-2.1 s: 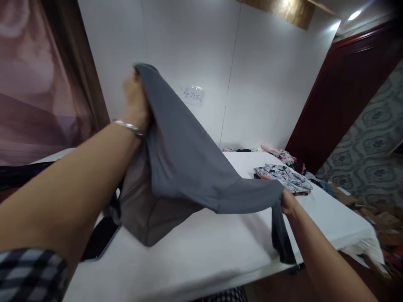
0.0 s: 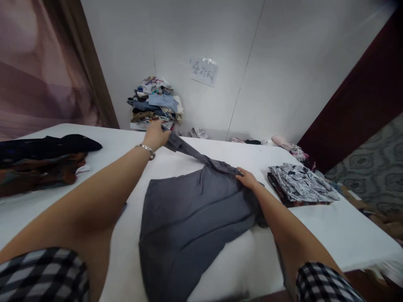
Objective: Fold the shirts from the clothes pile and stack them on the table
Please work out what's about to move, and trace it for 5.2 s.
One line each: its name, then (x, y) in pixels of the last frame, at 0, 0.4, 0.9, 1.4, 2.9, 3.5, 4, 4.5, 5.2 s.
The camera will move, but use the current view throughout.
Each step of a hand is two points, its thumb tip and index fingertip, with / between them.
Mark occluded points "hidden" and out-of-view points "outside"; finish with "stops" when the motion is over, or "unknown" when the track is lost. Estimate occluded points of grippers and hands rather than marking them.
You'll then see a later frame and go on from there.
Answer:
gray long-sleeved shirt: (195, 210) (198, 208) (192, 205) (189, 211) (203, 200) (202, 206) (192, 191) (193, 186) (204, 203)
left hand: (172, 133)/(169, 127) (182, 270)/(185, 244) (128, 244)/(134, 246) (157, 184)/(155, 180) (151, 235)/(159, 229) (136, 250)/(146, 240) (141, 216)/(143, 215) unknown
right hand: (238, 176)/(238, 171) (283, 217)/(281, 206) (277, 202)/(274, 200) (229, 177)/(230, 172) (386, 268)/(375, 261) outside (276, 98)/(264, 103) (245, 190)/(248, 184) (266, 208)/(264, 203)

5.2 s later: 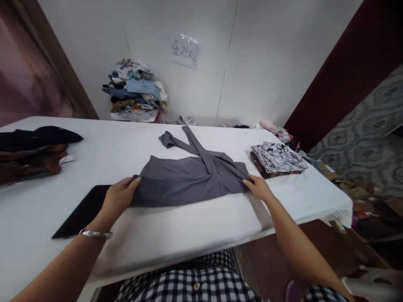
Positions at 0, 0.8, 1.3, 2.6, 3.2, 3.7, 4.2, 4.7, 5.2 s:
gray long-sleeved shirt: (189, 180) (192, 180) (193, 184) (189, 185) (188, 186) (183, 186) (188, 184) (194, 183) (194, 185)
left hand: (141, 178)/(139, 185) (136, 188)/(132, 191) (139, 195)/(138, 188) (164, 203)/(163, 189) (164, 205)/(163, 190) (165, 204)/(163, 190) (166, 197)/(162, 181) (170, 175)/(169, 177) (137, 188)/(135, 183)
right hand: (245, 181)/(245, 178) (253, 178)/(254, 183) (250, 190)/(251, 191) (230, 172)/(230, 172) (210, 151)/(211, 155) (192, 150)/(191, 149) (239, 188)/(233, 184) (248, 190)/(243, 187) (252, 190)/(248, 187)

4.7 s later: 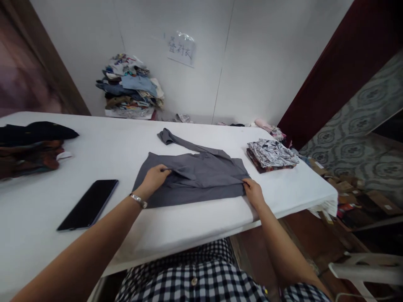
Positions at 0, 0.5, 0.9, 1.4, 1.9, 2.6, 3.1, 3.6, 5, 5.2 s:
left hand: (171, 170)/(170, 172) (139, 182)/(137, 178) (151, 187)/(153, 180) (141, 180)/(144, 175) (142, 180)/(146, 176) (148, 189)/(143, 194) (138, 194)/(140, 190) (145, 202)/(147, 194) (141, 199)/(144, 196) (134, 198)/(138, 194)
right hand: (244, 184)/(240, 181) (249, 184)/(245, 181) (251, 185)/(247, 178) (249, 180)/(242, 173) (241, 186)/(237, 178) (252, 187)/(254, 175) (259, 191)/(255, 178) (254, 186)/(252, 177) (251, 185)/(249, 183) (253, 186)/(253, 185)

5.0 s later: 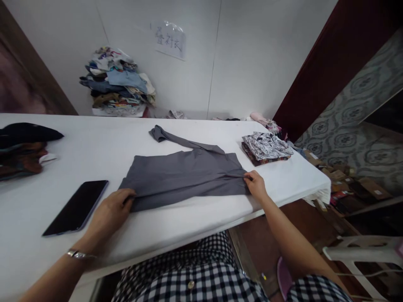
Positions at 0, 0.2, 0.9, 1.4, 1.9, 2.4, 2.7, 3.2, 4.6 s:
gray long-sleeved shirt: (188, 176) (188, 176) (189, 175) (189, 178) (191, 178) (190, 180) (188, 180) (182, 182) (186, 182)
left hand: (133, 198)/(136, 194) (126, 197)/(130, 192) (122, 203)/(126, 199) (134, 202)/(138, 196) (138, 199)/(142, 194) (143, 200)/(145, 198) (155, 205)/(153, 190) (154, 173)/(153, 166) (152, 170)/(155, 173)
right hand: (245, 178)/(244, 176) (248, 179)/(248, 178) (253, 191)/(247, 178) (230, 187)/(225, 177) (230, 187)/(227, 183) (236, 187)/(232, 187) (237, 187)/(232, 187) (207, 148)/(203, 149) (246, 142)/(249, 137)

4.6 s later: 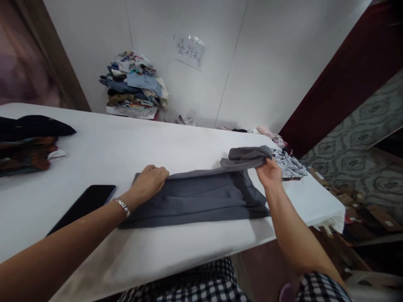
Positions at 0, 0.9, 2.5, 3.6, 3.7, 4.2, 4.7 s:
left hand: (163, 179)/(165, 182) (168, 189)/(166, 191) (131, 216)/(144, 225) unknown
right hand: (265, 159)/(268, 154) (280, 162)/(280, 160) (241, 185)/(237, 183) (241, 173)/(238, 171) (243, 171)/(240, 171) (240, 176)/(240, 174) (244, 174)/(244, 175)

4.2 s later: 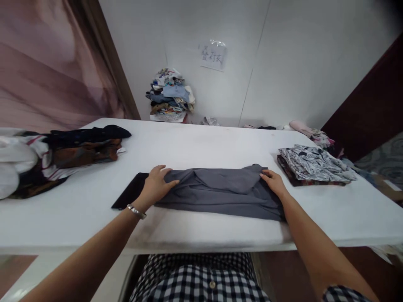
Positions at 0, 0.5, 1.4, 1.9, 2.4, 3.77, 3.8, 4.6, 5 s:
left hand: (177, 180)/(172, 171) (174, 176)/(182, 175) (192, 179)/(193, 179) (184, 168)/(185, 171) (180, 187)/(186, 187) (178, 174)/(177, 175) (178, 174)/(177, 175) (167, 177)/(166, 172) (174, 180)/(175, 180)
right hand: (260, 174)/(260, 173) (265, 172)/(265, 173) (265, 172)/(265, 173) (265, 172)/(265, 174) (265, 172)/(265, 173) (265, 165)/(265, 166) (264, 165)/(265, 166) (231, 183)/(228, 177) (208, 178)/(203, 169)

